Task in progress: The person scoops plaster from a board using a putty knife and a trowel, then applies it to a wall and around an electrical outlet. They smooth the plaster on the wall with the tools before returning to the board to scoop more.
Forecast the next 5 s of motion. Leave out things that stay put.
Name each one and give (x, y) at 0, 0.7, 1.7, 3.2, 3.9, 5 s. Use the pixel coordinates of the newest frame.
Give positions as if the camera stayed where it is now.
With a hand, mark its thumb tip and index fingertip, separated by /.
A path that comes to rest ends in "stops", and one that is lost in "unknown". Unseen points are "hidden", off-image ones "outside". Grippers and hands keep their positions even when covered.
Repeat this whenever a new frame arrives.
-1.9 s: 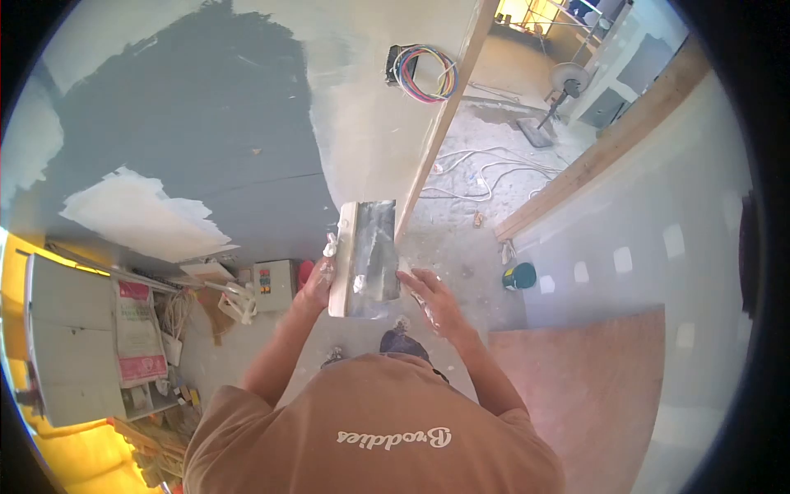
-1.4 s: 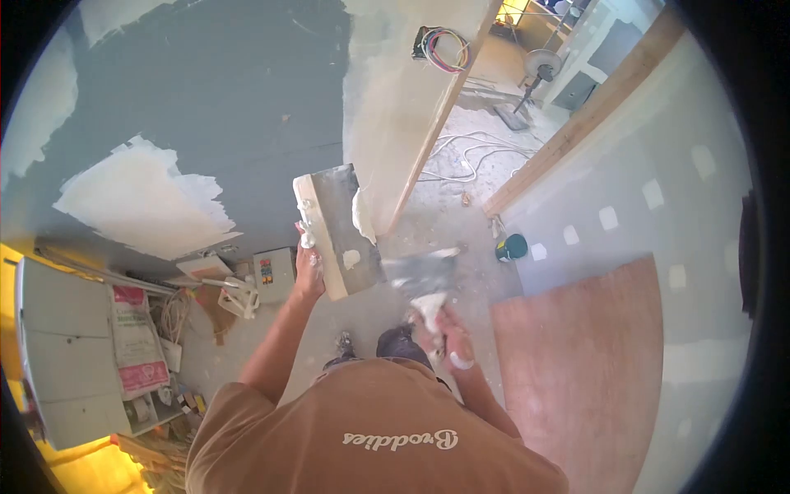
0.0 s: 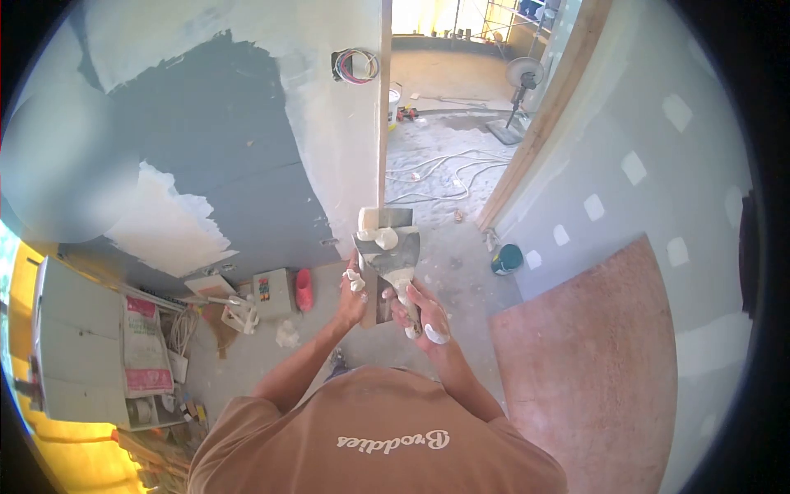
wide plastering trowel with wooden grip: (383, 253) (380, 223) (357, 262) (324, 257) (286, 262) (310, 199)
putty knife with plaster-covered handle: (395, 266) (379, 273) (432, 256) (374, 300) (303, 299) (284, 212)
left hand: (369, 275)/(354, 247) (355, 221)/(377, 211) (329, 239)/(354, 243) (293, 260)/(310, 249) (276, 273)/(296, 271) (267, 208)/(276, 219)
right hand: (414, 284)/(398, 274) (407, 296)/(388, 289) (459, 284)/(448, 258) (367, 317)/(378, 294) (312, 271)/(304, 273) (311, 216)/(312, 204)

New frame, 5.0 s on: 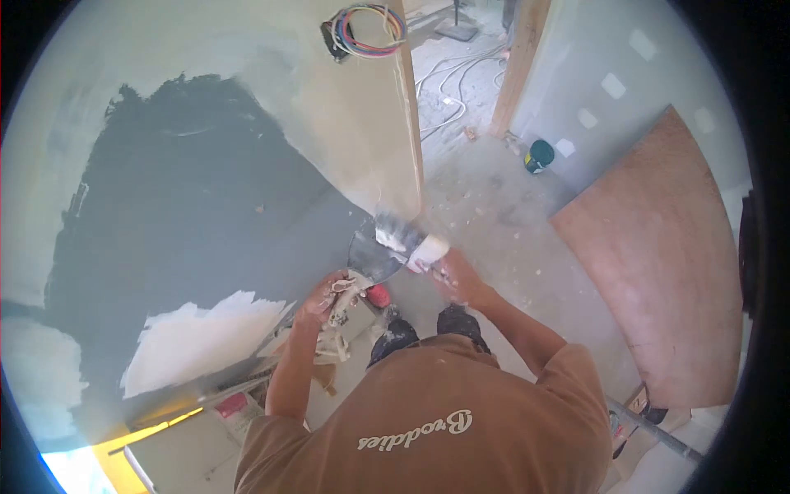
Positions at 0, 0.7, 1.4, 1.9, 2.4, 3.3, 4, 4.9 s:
wide plastering trowel with wooden grip: (407, 243) (353, 268) (414, 223) (404, 205) (397, 192) (367, 134) (353, 104) (386, 112)
putty knife with plaster-covered handle: (368, 266) (329, 227) (308, 287) (305, 352) (316, 345) (317, 323) (301, 318) (316, 305)
left hand: (349, 277)/(359, 277) (319, 238)/(325, 219) (305, 302)/(304, 291) (308, 366)/(307, 359) (319, 355)/(318, 345) (315, 334)/(310, 325) (302, 310)/(303, 304) (308, 320)/(310, 318)
right hand: (424, 263)/(416, 249) (374, 269)/(375, 248) (420, 221)/(424, 214) (405, 201)/(409, 196) (395, 184)/(409, 181) (372, 112)/(377, 105) (369, 85)/(376, 71) (376, 117)/(409, 91)

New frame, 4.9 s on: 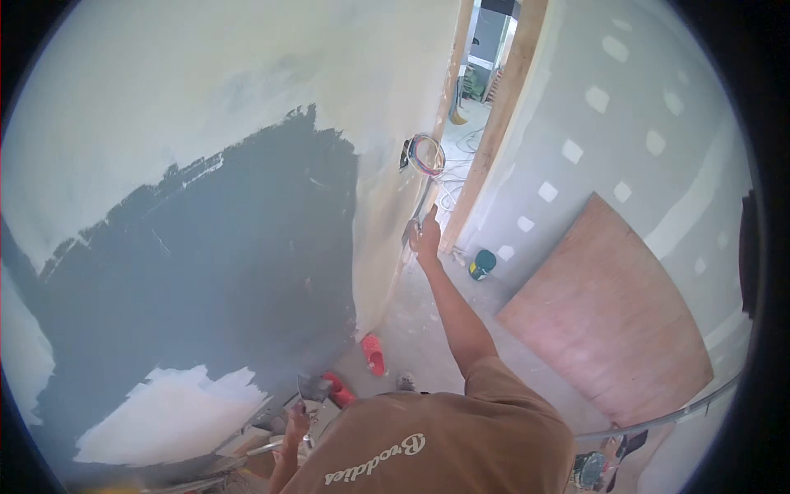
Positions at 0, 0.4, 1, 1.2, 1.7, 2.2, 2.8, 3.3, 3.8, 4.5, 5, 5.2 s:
wide plastering trowel with wooden grip: (420, 216) (407, 210) (393, 288) (406, 298) (394, 334) (401, 334) (396, 325) (378, 318) (381, 303) (405, 242) (446, 207) (473, 259)
putty knife with plaster-covered handle: (312, 393) (309, 403) (320, 369) (327, 355) (340, 330) (371, 313) (337, 410) (318, 459) (365, 326) (340, 360) (344, 368) (371, 358)
left hand: (304, 408)/(305, 406) (308, 420)/(307, 416) (305, 377)/(314, 374) (308, 358)/(318, 359) (325, 338)/(336, 338) (356, 325)/(372, 307) (313, 429)/(309, 422) (321, 443)/(317, 442) (368, 339)/(361, 346) (332, 381)/(330, 388) (342, 390)/(344, 384) (362, 370)/(370, 368)
right hand: (413, 218)/(436, 203) (406, 210)/(421, 188) (405, 290)/(411, 270) (418, 306)/(424, 282) (408, 345)/(400, 324) (425, 327)/(416, 309) (400, 321)/(402, 316) (377, 318)/(380, 313) (380, 298)/(390, 296) (404, 230)/(408, 228) (465, 200)/(462, 191) (493, 255)/(488, 237)

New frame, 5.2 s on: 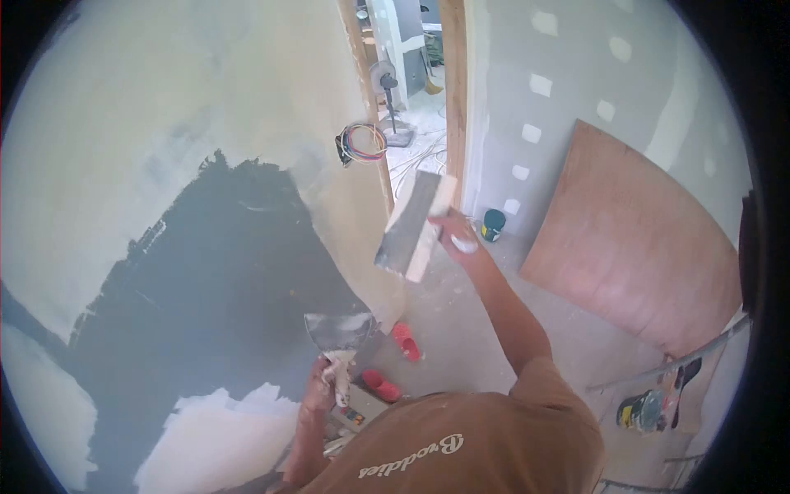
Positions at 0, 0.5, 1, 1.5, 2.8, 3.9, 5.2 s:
wide plastering trowel with wooden grip: (415, 226) (472, 302) (509, 275) (522, 341) (440, 316) (393, 296) (400, 308)
putty knife with plaster-covered handle: (339, 342) (427, 307) (403, 318) (352, 364) (357, 360) (351, 408) (344, 412)
left hand: (329, 354)/(343, 352) (416, 320)/(422, 315) (397, 337)/(401, 324) (352, 378)/(357, 371) (369, 382)/(360, 371) (357, 422)/(355, 418) (350, 425)/(350, 422)
right hand: (431, 216)/(426, 199) (490, 305)/(474, 288) (515, 283)/(516, 264) (523, 339)/(518, 325) (447, 311)/(442, 303) (391, 297)/(398, 288) (400, 308)/(408, 298)

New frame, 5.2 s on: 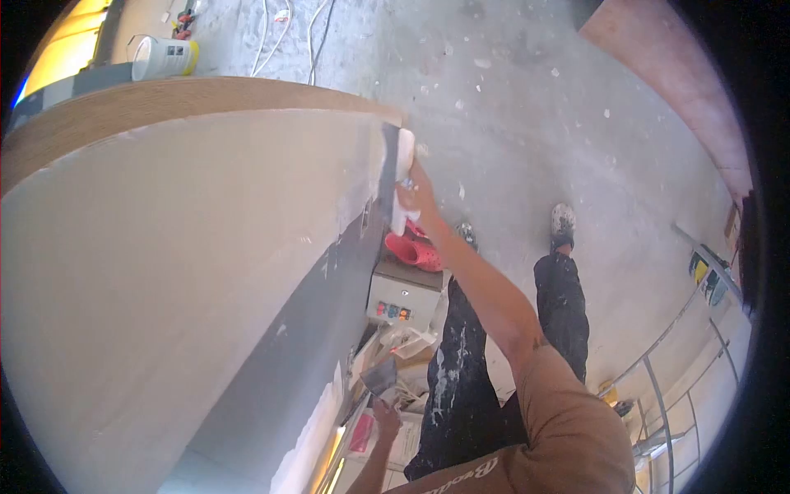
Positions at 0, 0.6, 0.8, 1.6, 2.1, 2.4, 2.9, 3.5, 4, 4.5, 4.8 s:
wide plastering trowel with wooden grip: (396, 179) (393, 158) (388, 161) (439, 305) (498, 260) (452, 293) (405, 170) (386, 167) (368, 185) (340, 248) (415, 378)
putty knife with plaster-covered handle: (380, 379) (392, 385) (392, 385) (395, 340) (363, 250) (402, 228) (388, 302) (390, 315) (400, 327) (386, 347) (380, 342)
left hand: (395, 400)/(394, 396) (401, 406)/(401, 400) (402, 406)/(399, 402) (366, 348)/(384, 344) (379, 283)/(383, 272) (389, 240)/(397, 206) (397, 323)/(391, 313) (399, 337)/(391, 329) (409, 351)/(398, 339) (393, 367)/(390, 358) (368, 356)/(380, 347)
right hand: (397, 179)/(404, 148) (389, 150)/(388, 134) (384, 154)/(382, 137) (455, 338)/(439, 304) (507, 267)/(512, 224) (484, 284)/(471, 238) (407, 158)/(408, 141) (380, 160)/(387, 141) (360, 179)/(366, 150) (363, 261)/(371, 213) (445, 384)/(409, 380)

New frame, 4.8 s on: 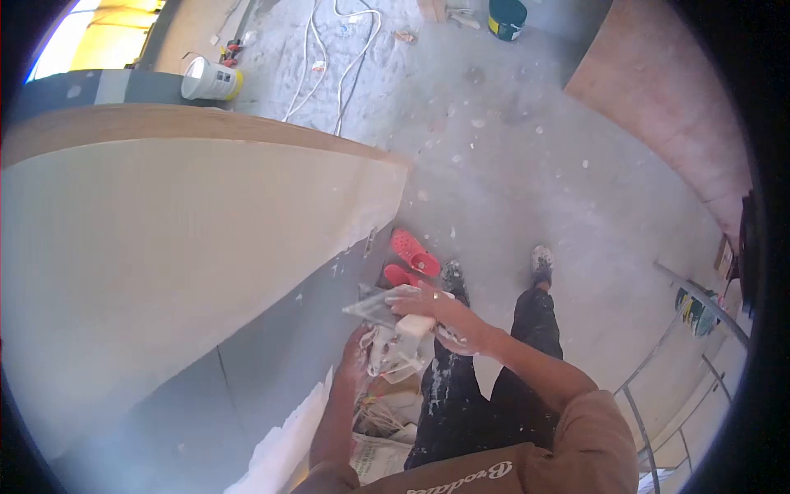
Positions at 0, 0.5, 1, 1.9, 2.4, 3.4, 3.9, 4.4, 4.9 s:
wide plastering trowel with wooden grip: (401, 314) (434, 241) (396, 201) (343, 217) (311, 272) (382, 273) (349, 204) (280, 269) (349, 430)
putty knife with plaster-covered handle: (377, 317) (346, 332) (372, 345) (369, 377) (357, 394) (313, 441) (290, 415) (291, 411) (315, 400)
left hand: (367, 327)/(377, 323) (327, 354)/(342, 335) (354, 364)/(363, 353) (360, 394)/(375, 381) (351, 408)/(361, 397) (308, 458)/(316, 439) (286, 432)/(295, 419) (283, 429)/(297, 412) (302, 412)/(314, 399)
right hand: (422, 326)/(397, 308) (436, 238)/(439, 219) (399, 182)/(394, 181) (334, 206)/(337, 191) (320, 269)/(306, 257) (379, 262)/(376, 240) (341, 195)/(337, 178) (293, 267)/(282, 257) (361, 434)/(337, 423)

